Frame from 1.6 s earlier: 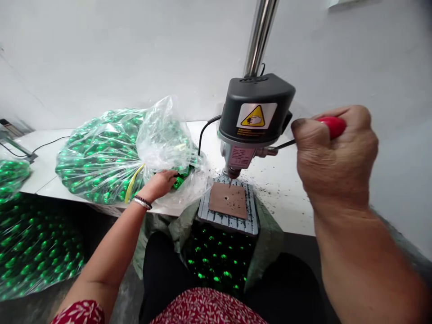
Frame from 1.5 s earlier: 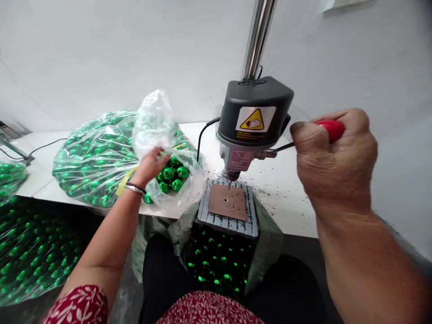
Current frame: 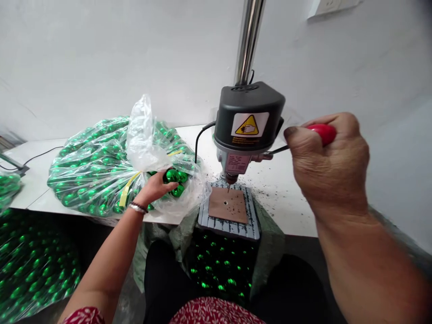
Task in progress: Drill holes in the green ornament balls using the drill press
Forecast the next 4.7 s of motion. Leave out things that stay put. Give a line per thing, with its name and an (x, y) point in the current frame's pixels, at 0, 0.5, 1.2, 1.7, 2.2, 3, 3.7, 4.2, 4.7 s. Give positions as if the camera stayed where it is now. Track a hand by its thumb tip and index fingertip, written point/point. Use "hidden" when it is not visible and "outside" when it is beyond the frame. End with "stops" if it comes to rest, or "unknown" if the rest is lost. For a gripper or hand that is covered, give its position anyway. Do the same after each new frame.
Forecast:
drill press lever with red knob: (320, 134) (322, 132) (322, 132) (323, 133) (323, 152) (311, 183) (321, 127) stops
shiny green ornament ball: (171, 176) (212, 210) (220, 197) (227, 197) (227, 198) (227, 198) (224, 200) hidden hidden
left hand: (177, 183)/(175, 171) (218, 218)/(215, 199) (226, 205)/(221, 191) (233, 207)/(229, 187) (232, 208)/(228, 187) (233, 209)/(229, 189) (230, 211)/(227, 192) (181, 190)/(179, 186) (207, 190)/(207, 182)
right hand: (288, 128)/(301, 133) (292, 127)/(308, 135) (299, 118)/(307, 134) (293, 124)/(307, 134) (294, 143)/(306, 151) (287, 172)/(296, 177) (293, 126)/(302, 134) (294, 122)/(306, 130) (292, 123)/(309, 130)

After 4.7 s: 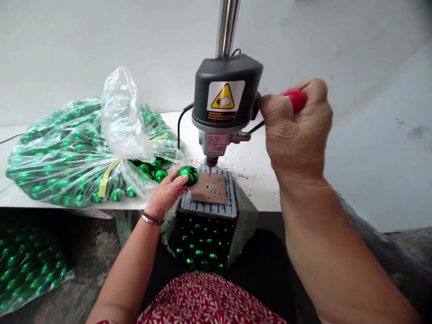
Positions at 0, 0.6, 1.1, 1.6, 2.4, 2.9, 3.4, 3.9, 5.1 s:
drill press lever with red knob: (293, 101) (292, 103) (292, 104) (292, 108) (283, 148) (274, 164) (291, 113) (291, 113) (290, 118)
shiny green ornament ball: (188, 176) (199, 176) (206, 178) (208, 182) (208, 182) (208, 183) (206, 184) hidden hidden
shiny green ornament ball: (161, 176) (161, 176) (161, 176) (161, 176) (161, 176) (161, 176) (161, 176) hidden (203, 180)
left hand: (187, 175)/(189, 167) (205, 180)/(200, 170) (211, 183)/(204, 170) (213, 189)/(208, 175) (213, 190)/(207, 176) (214, 190)/(208, 176) (211, 191)/(208, 178) (166, 174)/(165, 168) (209, 186)/(197, 176)
right hand: (266, 99)/(281, 106) (262, 102)/(285, 107) (263, 99)/(281, 107) (260, 107)/(282, 113) (264, 140)/(273, 146) (257, 153)/(263, 156) (265, 108)/(276, 117) (263, 108)/(278, 114) (263, 112)/(278, 118)

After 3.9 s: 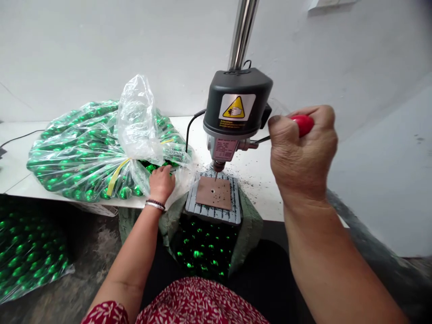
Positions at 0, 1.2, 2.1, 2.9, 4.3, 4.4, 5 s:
drill press lever with red knob: (300, 125) (299, 129) (298, 91) (299, 94) (283, 171) (281, 174) (300, 112)
left hand: (173, 176)/(172, 170) (214, 190)/(203, 180) (215, 185)/(211, 178) (218, 196)/(217, 179) (218, 197)/(217, 180) (219, 197)/(216, 179) (215, 200)/(215, 183)
right hand: (273, 119)/(288, 125) (273, 123)/(288, 129) (278, 87)/(292, 100) (277, 88)/(290, 101) (267, 159)/(272, 163) (267, 161)/(272, 164) (275, 103)/(285, 115)

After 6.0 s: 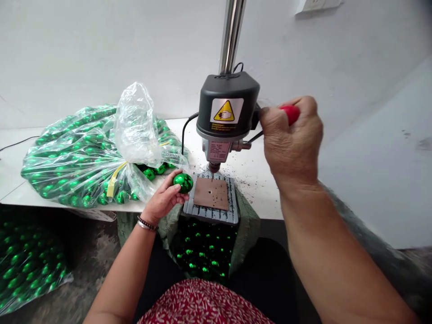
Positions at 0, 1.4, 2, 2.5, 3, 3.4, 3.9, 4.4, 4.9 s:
drill press lever with red knob: (288, 114) (289, 113) (288, 120) (288, 120) (289, 120) (289, 119) (287, 121) (285, 148) (274, 170)
shiny green ornament ball: (183, 183) (208, 184) (211, 187) (208, 185) (207, 184) (210, 186) stops
left hand: (181, 183)/(182, 171) (214, 188)/(209, 177) (217, 194)/(212, 180) (213, 190)/(210, 176) (210, 185)/(211, 179) (214, 192)/(212, 179) (214, 195)/(212, 180) stops
right hand: (265, 106)/(277, 119) (268, 105)/(279, 117) (263, 114)/(279, 123) (264, 112)/(276, 123) (266, 110)/(281, 123) (262, 115)/(281, 122) (261, 117)/(278, 124) (263, 141)/(274, 148) (258, 160)/(263, 166)

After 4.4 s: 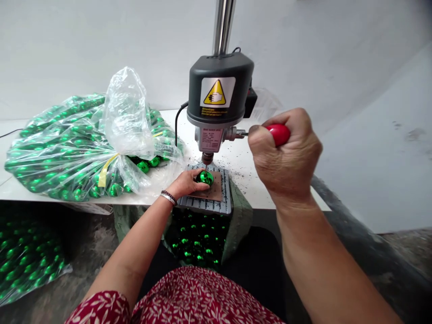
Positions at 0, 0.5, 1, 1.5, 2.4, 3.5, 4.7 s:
drill press lever with red knob: (277, 134) (265, 158) (255, 172) (280, 113) (283, 114) (278, 115) (280, 118)
shiny green ornament ball: (206, 179) (205, 179) (206, 178) (202, 188) hidden hidden hidden
shiny green ornament ball: hidden hidden hidden hidden hidden (191, 186) (205, 178)
left hand: (209, 187)/(206, 171) (208, 188)/(207, 172) (209, 188)/(208, 173) (204, 201)/(207, 177) (157, 167)/(158, 157) (200, 194)/(193, 177) (211, 187)/(208, 171)
right hand: (255, 127)/(266, 135) (249, 148)/(254, 154) (241, 166)/(247, 165) (256, 103)/(268, 109) (259, 107)/(269, 113) (257, 104)/(265, 112) (257, 111)/(267, 117)

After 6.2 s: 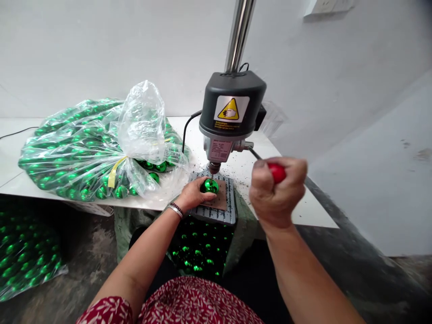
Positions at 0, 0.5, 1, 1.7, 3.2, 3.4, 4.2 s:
drill press lever with red knob: (275, 172) (293, 126) (293, 127) (291, 125) (271, 176) (269, 179) (284, 124)
shiny green ornament ball: (210, 187) (212, 212) hidden hidden hidden hidden hidden
shiny green ornament ball: (154, 178) (154, 178) (160, 176) (204, 184) (210, 187) (210, 186) (205, 175)
left hand: (216, 195)/(212, 182) (185, 195)/(197, 178) (163, 183)/(162, 168) (204, 184)/(204, 175) (214, 194)/(212, 179) (215, 195)/(213, 182) (176, 218)/(182, 215)
right hand: (260, 159)/(265, 162) (264, 122)/(278, 125) (269, 120)/(279, 125) (269, 117)/(280, 126) (258, 163)/(261, 167) (254, 168)/(259, 170) (262, 120)/(271, 128)

